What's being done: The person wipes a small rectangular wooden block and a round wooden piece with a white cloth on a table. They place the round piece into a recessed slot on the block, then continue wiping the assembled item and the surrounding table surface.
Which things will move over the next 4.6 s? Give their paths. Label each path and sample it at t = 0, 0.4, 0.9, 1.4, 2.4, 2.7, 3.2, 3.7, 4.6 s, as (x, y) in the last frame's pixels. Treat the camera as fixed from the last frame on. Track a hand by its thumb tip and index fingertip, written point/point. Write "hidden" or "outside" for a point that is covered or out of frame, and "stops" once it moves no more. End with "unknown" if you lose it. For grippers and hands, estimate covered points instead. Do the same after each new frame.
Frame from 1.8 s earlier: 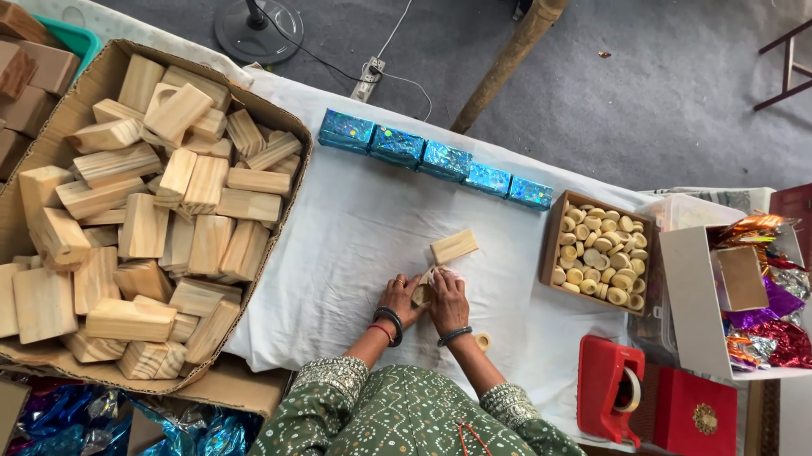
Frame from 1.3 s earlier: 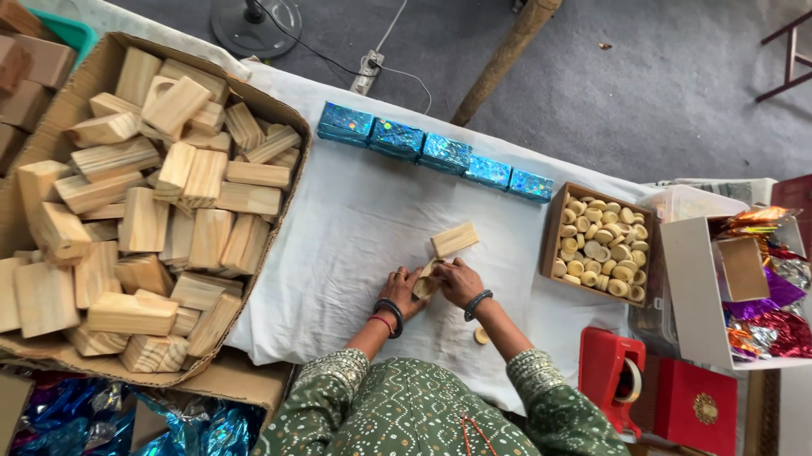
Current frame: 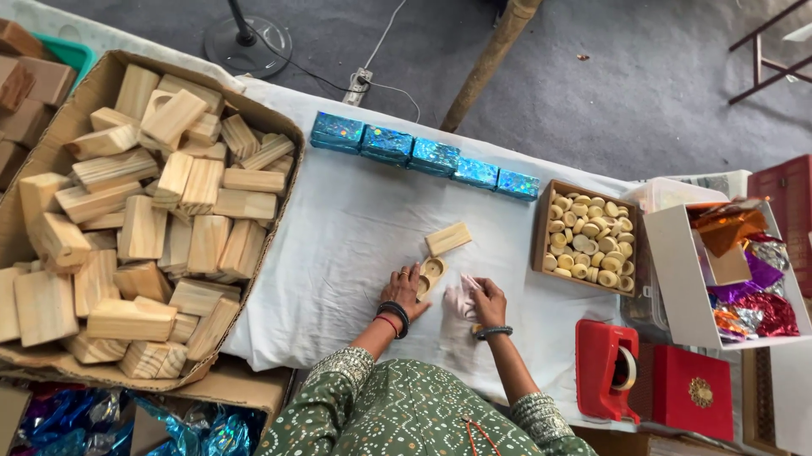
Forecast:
wooden two-slot block with swivel lid: (428, 276) (431, 270) (433, 280) (437, 269) (426, 289) (418, 287) (419, 268) (412, 264) (414, 261)
white wiping cloth: (464, 294) (442, 278) (448, 281) (435, 299) (492, 285) (460, 268) (463, 289) (465, 284) (428, 276)
left hand: (428, 304)/(417, 262) (431, 290)/(425, 272) (421, 293)/(426, 280) (431, 283)/(428, 266) (418, 311)/(410, 273) (411, 302)/(412, 272) (400, 262)/(395, 238) (416, 285)/(403, 248) (413, 286)/(406, 247)
right hand: (474, 289)/(471, 279) (434, 293)/(434, 275) (460, 268)/(451, 256) (439, 285)/(432, 279) (502, 277)/(503, 272) (439, 274)/(445, 254) (465, 290)/(467, 287) (467, 279)/(473, 276) (434, 276)/(434, 276)

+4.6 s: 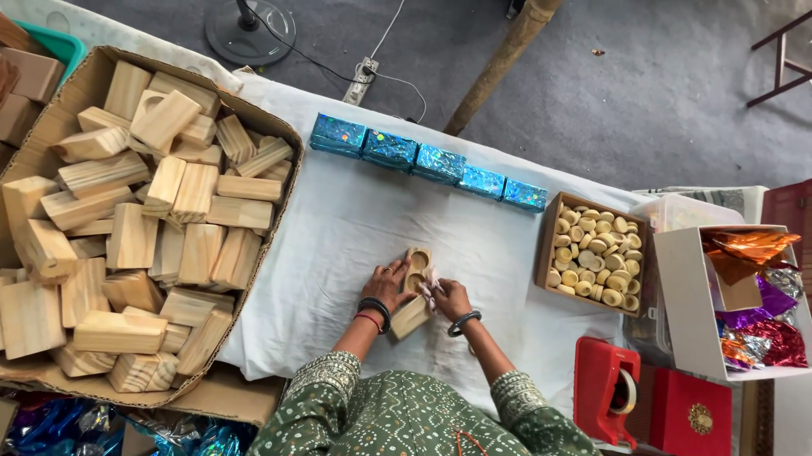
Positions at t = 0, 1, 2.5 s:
white wiping cloth: (430, 285) (432, 266) (417, 266)
right hand: (436, 286)/(436, 285) (432, 274)/(435, 263) (426, 276)/(424, 270)

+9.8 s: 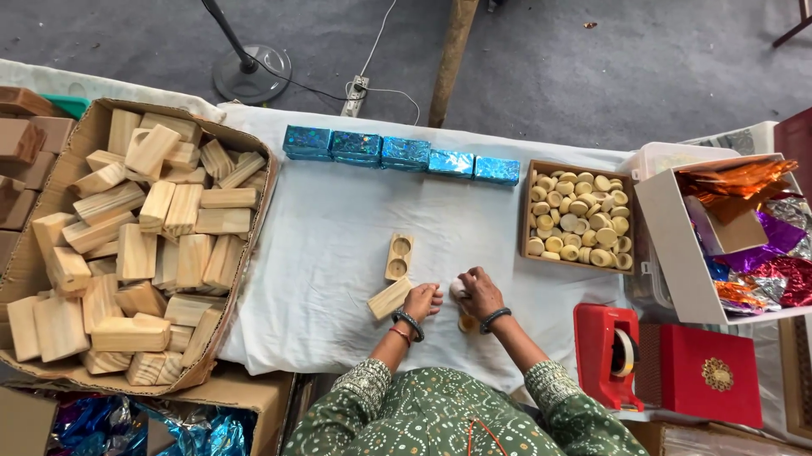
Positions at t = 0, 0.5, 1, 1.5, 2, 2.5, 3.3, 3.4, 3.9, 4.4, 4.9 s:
white wiping cloth: (458, 290) (459, 286) (467, 276) (439, 292) (473, 288) (450, 311) (439, 299) (438, 303) (466, 281) (443, 294) (448, 293)
round wooden cup piece: (453, 272) (453, 272) (453, 272) (445, 282) (436, 292) (441, 298) (433, 284) (433, 287) (436, 270) stops
left hand: (434, 284)/(441, 285) (430, 287)/(437, 287) (425, 285)/(434, 286) (433, 282)/(450, 283) (429, 280)/(451, 287) (441, 295)/(448, 306) (427, 285)/(443, 283) (429, 286)/(445, 288) (429, 270)/(448, 268) (434, 289)/(445, 304) (439, 286)/(450, 298)
right hand: (461, 295)/(458, 279) (455, 296)/(458, 281) (459, 279)/(468, 269) (438, 302)/(437, 275) (470, 284)/(480, 275) (443, 303)/(443, 286) (429, 306)/(437, 286) (431, 309)/(437, 290) (469, 265)/(470, 255) (440, 302)/(435, 284) (444, 298)/(443, 279)

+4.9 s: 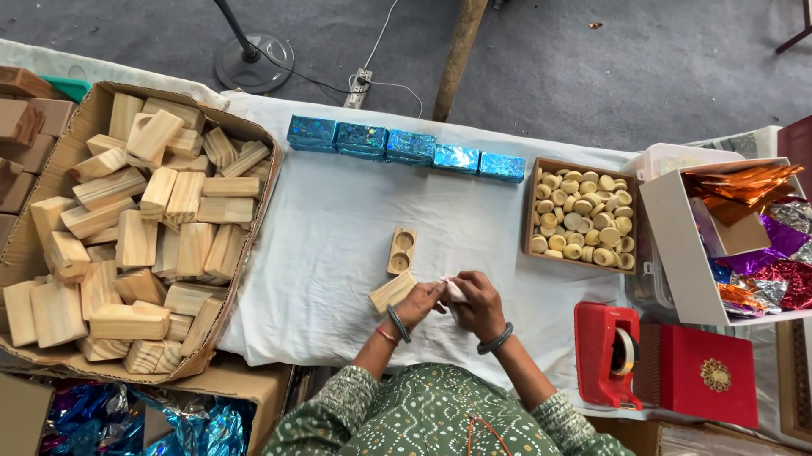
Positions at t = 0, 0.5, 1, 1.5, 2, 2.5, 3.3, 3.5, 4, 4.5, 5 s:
white wiping cloth: (454, 290) (458, 286) (460, 305) (460, 287) (469, 284) (445, 293) (451, 288) (451, 294) (465, 285) (460, 293) (454, 315)
round wooden cup piece: (442, 271) (440, 273) (439, 271) (448, 282) (439, 283) (440, 277) (439, 273) (443, 270) (439, 277) (437, 273) (437, 287)
left hand: (444, 284)/(456, 295) (436, 275)/(451, 280) (433, 273)/(447, 273) (450, 284)/(455, 287) (431, 277)/(440, 275) (439, 276)/(440, 274) (435, 270)/(435, 268) (442, 278)/(437, 273) (433, 273)/(436, 274) (430, 272)/(425, 265) (434, 283)/(432, 273)
right hand: (451, 295)/(451, 276) (458, 285)/(461, 271) (454, 288)/(450, 284) (451, 297)/(450, 276) (466, 284)/(467, 270) (442, 306)/(443, 284) (454, 276)/(453, 268) (448, 276)/(446, 267) (461, 287)/(463, 274) (455, 283)/(456, 278) (453, 284)/(455, 299)

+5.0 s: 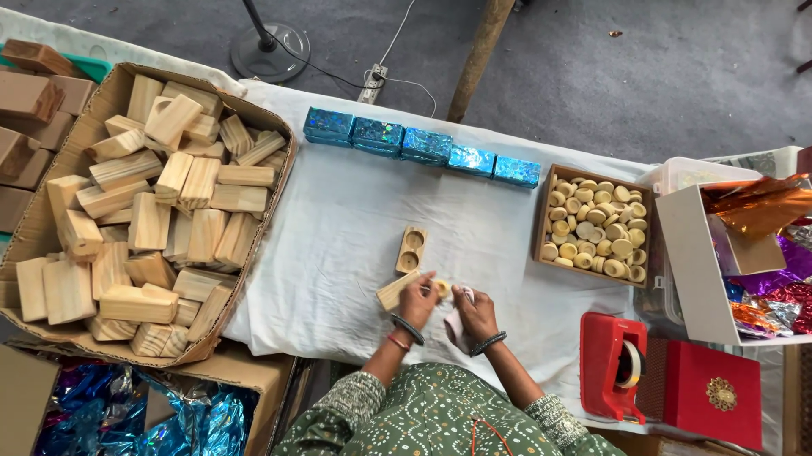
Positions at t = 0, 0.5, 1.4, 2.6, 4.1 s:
white wiping cloth: (455, 317) (501, 274) (496, 275) (473, 317) (461, 281)
round wooden cup piece: (440, 288) (398, 251) (415, 239) stops
round wooden cup piece: (469, 322) (469, 322) (469, 322) hidden (453, 277)
left hand: (438, 283)/(436, 273) (396, 248)/(391, 243) (408, 241)/(412, 232) (446, 303)/(450, 301) (454, 281)/(459, 268)
right hand: (457, 286)/(457, 300) (488, 283)/(513, 253) (486, 288)/(494, 266) (464, 333)/(462, 313) (455, 300)/(457, 281)

